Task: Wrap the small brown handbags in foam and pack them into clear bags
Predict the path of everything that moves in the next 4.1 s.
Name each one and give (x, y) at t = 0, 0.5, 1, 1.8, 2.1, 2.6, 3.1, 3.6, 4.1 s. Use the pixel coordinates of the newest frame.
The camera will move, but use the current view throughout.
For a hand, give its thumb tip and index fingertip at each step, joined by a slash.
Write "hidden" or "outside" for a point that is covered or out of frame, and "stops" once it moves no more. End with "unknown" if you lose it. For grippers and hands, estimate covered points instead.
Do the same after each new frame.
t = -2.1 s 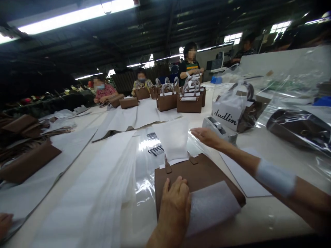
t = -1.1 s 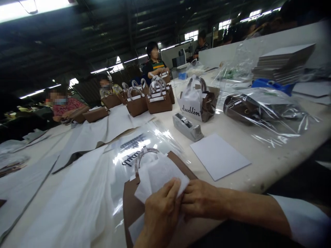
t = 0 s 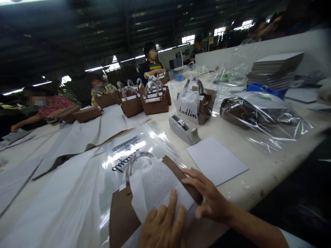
small brown handbag: (153, 205) hidden hidden (147, 213) (147, 211) (149, 210) (145, 218) (156, 210) (153, 208)
white foam wrap sheet: (158, 189) hidden hidden (153, 191) (155, 189) (159, 189) (145, 192) (154, 182) (154, 187)
piece of clear tape: hidden hidden (197, 135) (183, 215) (190, 215) (189, 215) hidden hidden hidden

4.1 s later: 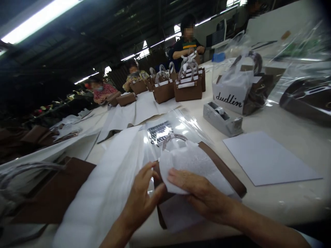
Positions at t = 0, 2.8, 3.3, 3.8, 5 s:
small brown handbag: (194, 180) (187, 186) (185, 189) (184, 188) (191, 182)
white foam wrap sheet: (191, 165) (187, 183) (184, 184) (184, 183) (190, 179)
piece of clear tape: hidden (241, 133) (173, 227) (174, 228) hidden
left hand: (161, 186)/(161, 179) (170, 216)/(169, 208) (168, 219)/(159, 201) (168, 217)/(174, 209) (180, 227)/(176, 210)
right hand: (185, 197)/(168, 180) (241, 126)/(243, 130) (172, 226)/(176, 234) (178, 225)/(180, 225) (189, 236)/(174, 219)

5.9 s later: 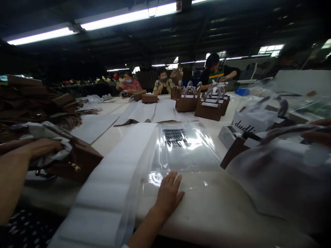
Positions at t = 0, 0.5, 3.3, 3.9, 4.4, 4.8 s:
small brown handbag: (254, 185) (304, 177) (304, 177) (309, 185) (251, 201) (218, 210)
white foam wrap sheet: (255, 184) (304, 178) (304, 178) (305, 185) (253, 201) (221, 210)
clear printed plastic bag: (181, 152) (183, 151) (188, 142) (188, 146) stops
left hand: (180, 190)/(181, 178) (178, 180)/(178, 185) (195, 147)/(192, 144) (197, 151)/(200, 150) (206, 153)/(204, 155) (204, 174)/(205, 181)

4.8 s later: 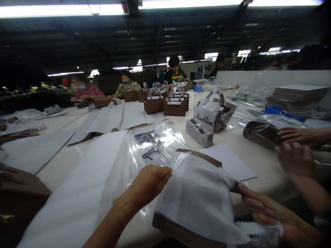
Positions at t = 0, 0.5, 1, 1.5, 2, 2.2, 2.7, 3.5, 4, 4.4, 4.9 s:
small brown handbag: (194, 200) (185, 183) (174, 163) (173, 159) (169, 147) (172, 142) (167, 142) (167, 142) (167, 142) (167, 142) (163, 149)
white foam wrap sheet: (197, 198) (187, 178) (177, 157) (177, 156) (166, 147) (169, 142) (181, 153) stops
clear printed plastic bag: (158, 152) (160, 149) (157, 146) (159, 146) (158, 139) (157, 137) (154, 143) (154, 143) (149, 136) (151, 138) (150, 140)
white cardboard sheet: (232, 163) (232, 163) (232, 163) (232, 163) (232, 163) (232, 163) (225, 173) (241, 179) (187, 161) (168, 141) (165, 141)
left hand: (171, 173)/(174, 180) (147, 172)/(149, 170) (167, 170)/(169, 173) (174, 154)/(176, 151) (162, 156)/(162, 152) (164, 157)/(163, 149) (214, 190)/(213, 182) (220, 193)/(223, 203) (160, 149)/(160, 151) (163, 154)/(164, 152) (175, 160)/(171, 151)
right hand: (239, 190)/(243, 192) (228, 186)/(236, 194) (205, 170)/(204, 171) (201, 165)/(199, 167) (192, 150)/(190, 154) (204, 156)/(202, 153) (236, 200)/(226, 186) (251, 171)/(244, 168) (200, 154)/(200, 157) (181, 140)/(179, 140) (214, 170)/(206, 155)

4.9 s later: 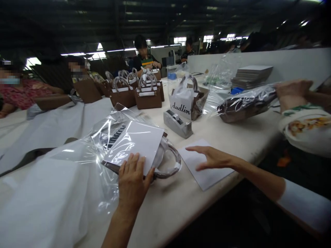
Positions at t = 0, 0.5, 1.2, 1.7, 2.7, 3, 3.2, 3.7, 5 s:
white cardboard sheet: (205, 164) (205, 155) (205, 148) (204, 148) (208, 147) (208, 147) (210, 147) (221, 154) hidden
left hand: (152, 168)/(145, 158) (174, 185)/(177, 177) (194, 176)/(197, 171) (199, 176)/(198, 167) (198, 174)/(200, 170) (199, 174)/(201, 171) (199, 175)/(201, 172) (199, 161)/(201, 165) (182, 179)/(176, 167)

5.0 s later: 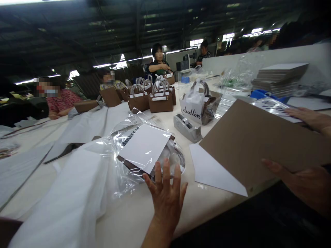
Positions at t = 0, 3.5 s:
small brown handbag: (147, 156) (141, 150)
left hand: (184, 179)/(179, 168) (107, 104)/(107, 109)

